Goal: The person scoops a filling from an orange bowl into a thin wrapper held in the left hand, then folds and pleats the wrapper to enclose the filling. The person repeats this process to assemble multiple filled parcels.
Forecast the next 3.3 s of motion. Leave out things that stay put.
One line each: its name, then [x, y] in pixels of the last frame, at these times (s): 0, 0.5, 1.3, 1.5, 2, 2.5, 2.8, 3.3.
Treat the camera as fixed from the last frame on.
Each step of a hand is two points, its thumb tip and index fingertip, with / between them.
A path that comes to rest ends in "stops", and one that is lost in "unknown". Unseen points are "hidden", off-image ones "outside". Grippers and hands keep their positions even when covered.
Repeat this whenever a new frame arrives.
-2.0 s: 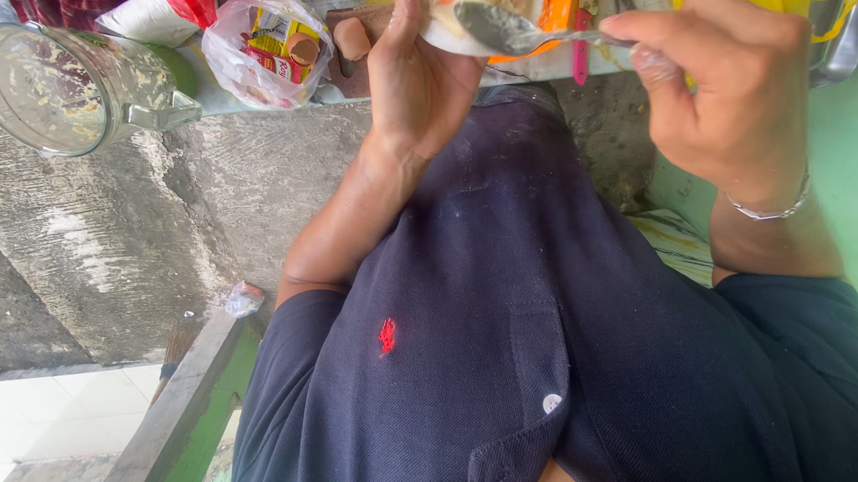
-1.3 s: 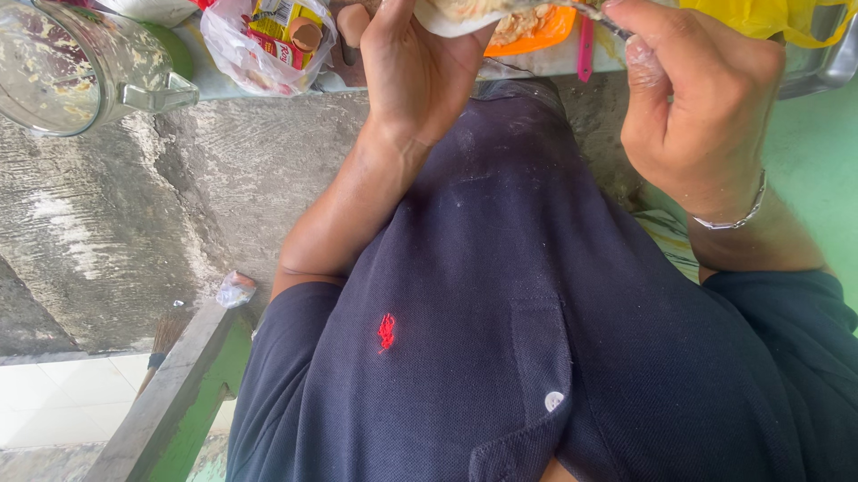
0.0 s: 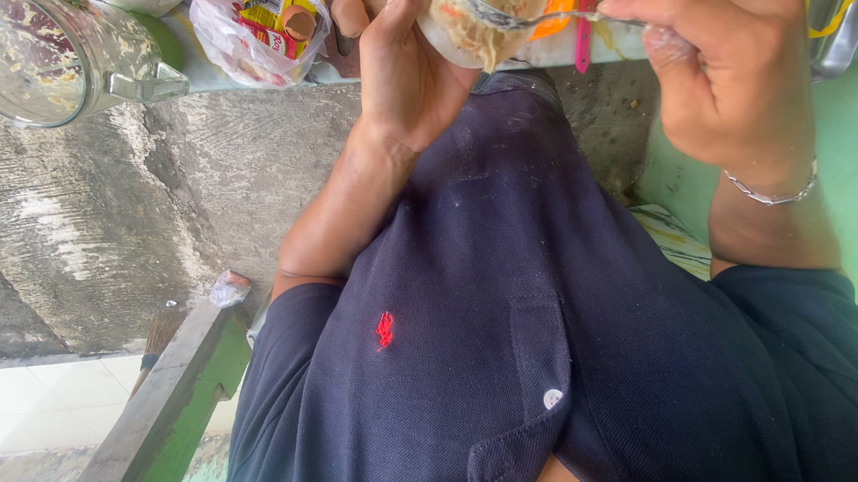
round dumpling wrapper with filling: [480, 24] [494, 37] [489, 31] [484, 29] [486, 20] [477, 23] [480, 30] [476, 17]
right hand: [652, 21]/[618, 15] [692, 15]/[658, 10] [716, 4]/outside [698, 5]/outside [669, 17]/[647, 7] [668, 21]/[648, 11] [660, 30]/[640, 20] [692, 20]/[675, 6]

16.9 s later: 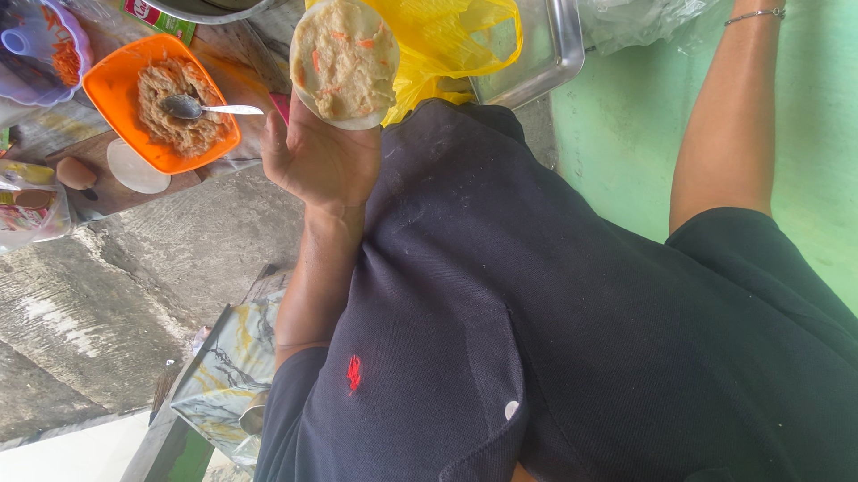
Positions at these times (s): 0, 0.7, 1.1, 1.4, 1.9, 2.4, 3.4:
metal spoon: [212, 108] [212, 108] [212, 108] [212, 108] [212, 108] [202, 113] [96, 209]
round dumpling wrapper with filling: hidden [344, 66] [337, 79] [307, 109] [97, 208] [51, 220] [65, 167]

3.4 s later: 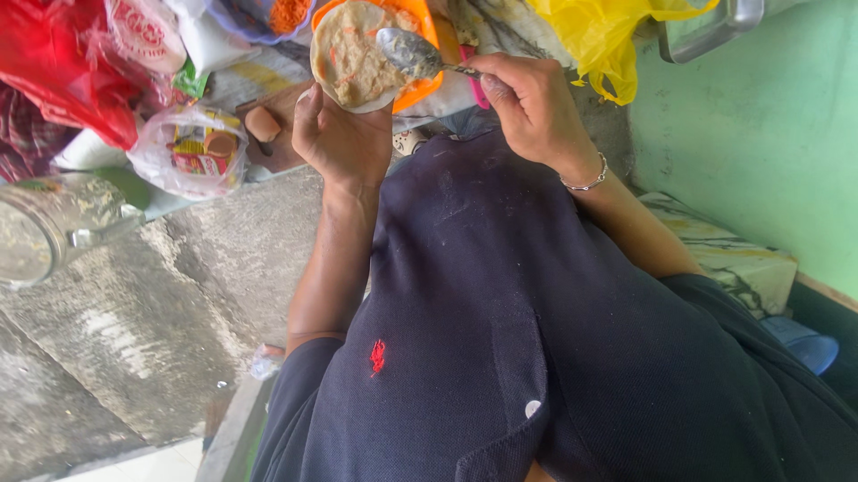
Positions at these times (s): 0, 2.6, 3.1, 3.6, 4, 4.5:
metal spoon: [445, 66] [424, 57] stops
round dumpling wrapper with filling: [362, 56] outside outside outside [369, 34] [298, 108]
left hand: [309, 92]/[338, 35] outside outside outside [332, 84]/[343, 13] [258, 135]/[265, 104]

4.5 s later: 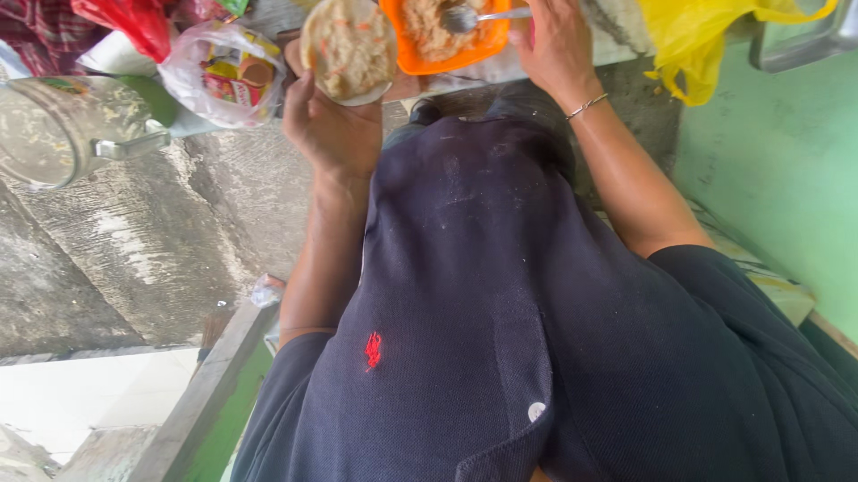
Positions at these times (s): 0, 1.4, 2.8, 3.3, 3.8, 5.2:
metal spoon: [488, 16] [424, 33] outside [401, 39] [417, 30] [425, 32]
round dumpling wrapper with filling: [349, 50] [349, 4] [392, 6] [385, 18] [388, 18] [371, 36]
left hand: [301, 74]/[313, 39] outside outside outside outside [291, 46]/[349, 8]
right hand: [514, 34]/outside [478, 57]/[477, 77] [500, 33]/[491, 22] [477, 58]/[466, 35] [511, 61]/[500, 34] [515, 72]/[521, 30]

